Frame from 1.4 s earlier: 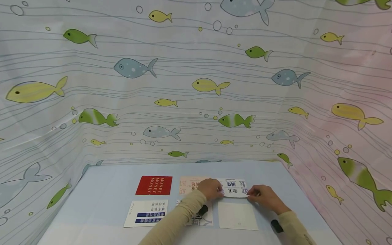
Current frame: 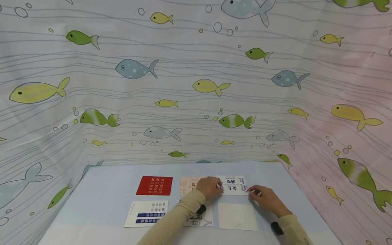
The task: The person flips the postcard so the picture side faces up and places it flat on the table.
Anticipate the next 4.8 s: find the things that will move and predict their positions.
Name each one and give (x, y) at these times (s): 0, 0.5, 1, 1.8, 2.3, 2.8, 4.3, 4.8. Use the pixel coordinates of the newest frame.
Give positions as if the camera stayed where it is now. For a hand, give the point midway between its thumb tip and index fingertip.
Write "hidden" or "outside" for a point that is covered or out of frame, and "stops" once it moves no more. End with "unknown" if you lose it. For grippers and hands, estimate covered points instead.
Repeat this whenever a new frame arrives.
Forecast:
pink postcard with plain white back: (237, 216) (237, 216) (237, 216) (238, 215) (238, 213) (239, 213) (240, 206) (241, 212)
left hand: (218, 189) (221, 202) (220, 215) (220, 209) (217, 205) (218, 205) (225, 208) (226, 221)
right hand: (246, 195) (248, 202) (247, 213) (249, 212) (250, 211) (251, 210) (254, 203) (256, 217)

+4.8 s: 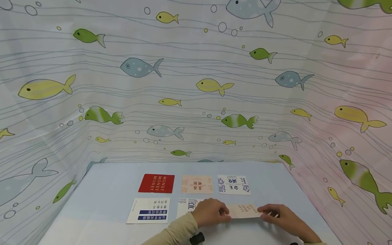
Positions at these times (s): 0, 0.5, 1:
left hand: (227, 219) (223, 227) (223, 224)
right hand: (257, 217) (255, 227) (253, 224)

